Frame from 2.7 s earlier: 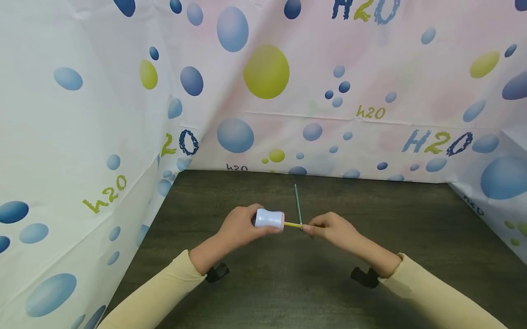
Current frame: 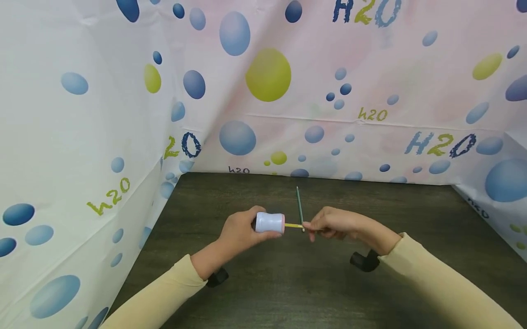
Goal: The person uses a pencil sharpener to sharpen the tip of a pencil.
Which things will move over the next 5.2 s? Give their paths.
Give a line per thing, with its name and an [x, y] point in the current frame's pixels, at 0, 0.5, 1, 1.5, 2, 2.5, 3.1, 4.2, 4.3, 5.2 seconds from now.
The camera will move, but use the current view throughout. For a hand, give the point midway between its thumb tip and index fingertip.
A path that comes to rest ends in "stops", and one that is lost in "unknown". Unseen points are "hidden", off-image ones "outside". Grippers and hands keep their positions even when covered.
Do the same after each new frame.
yellow pencil: [299, 227] [297, 219] [302, 227] [295, 218] [298, 220] [297, 215] hidden [297, 229] stops
right hand: [308, 233] [311, 217] [310, 237] [308, 218] [305, 228] [307, 217] unknown

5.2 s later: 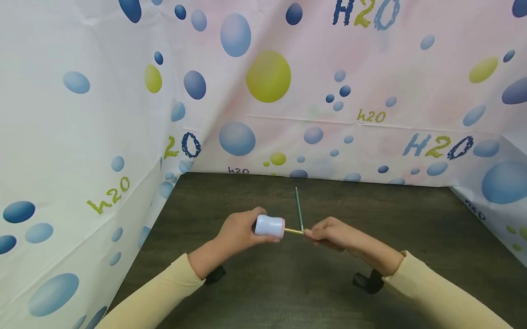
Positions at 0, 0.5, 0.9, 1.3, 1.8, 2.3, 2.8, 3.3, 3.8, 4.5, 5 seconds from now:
blue and pink pencil sharpener: [269, 227] [264, 218] [267, 219] [271, 221] [269, 224] [262, 218] [266, 219] [265, 219] [266, 224] stops
yellow pencil: [298, 232] [294, 216] [297, 220] [300, 224] [298, 225] [292, 221] [295, 220] [293, 224] [296, 227] stops
right hand: [308, 239] [306, 218] [302, 228] [304, 228] [302, 229] [297, 225] [298, 224] [297, 226] [299, 231] [300, 239] [302, 240]

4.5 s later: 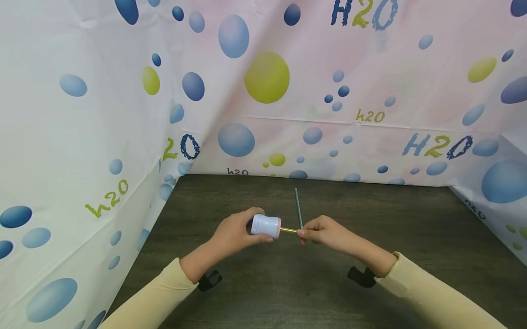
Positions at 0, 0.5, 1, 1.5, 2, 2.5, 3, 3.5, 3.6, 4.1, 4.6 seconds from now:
blue and pink pencil sharpener: [266, 226] [266, 225] [259, 221] [240, 209] [238, 214] [236, 218] [234, 220] stops
yellow pencil: [295, 231] [295, 232] [299, 230] [316, 228] [327, 222] [323, 214] [316, 204] [303, 196] [299, 194] [285, 192] [272, 197]
left hand: [267, 228] [267, 228] [256, 221] [241, 211] [238, 216] [236, 220] [235, 223] stops
right hand: [300, 241] [301, 241] [309, 239] [322, 238] [322, 228] [320, 223] [313, 211] [302, 202] [299, 200] [284, 197] [271, 202]

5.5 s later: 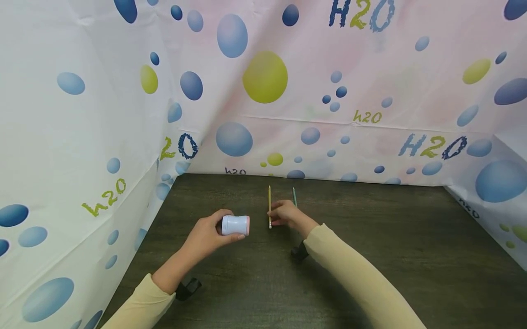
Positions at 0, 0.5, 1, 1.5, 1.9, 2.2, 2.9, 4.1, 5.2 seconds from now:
blue and pink pencil sharpener: [236, 225] [235, 226] [234, 226] [234, 226] [233, 226] [232, 226] [231, 222] [231, 188] [236, 187]
right hand: [268, 211] [268, 213] [268, 214] [268, 214] [267, 214] [269, 210] [278, 212] [329, 249] [331, 247]

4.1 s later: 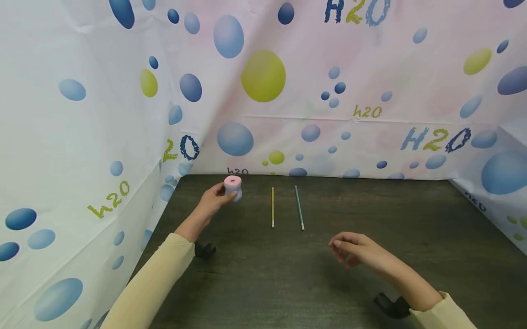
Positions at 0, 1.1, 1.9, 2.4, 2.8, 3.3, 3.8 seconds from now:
left hand: [231, 187] [237, 188] [239, 193] [239, 195] unknown
right hand: [331, 245] [332, 244] [331, 236] [293, 226] [278, 223] [275, 227] [279, 223]

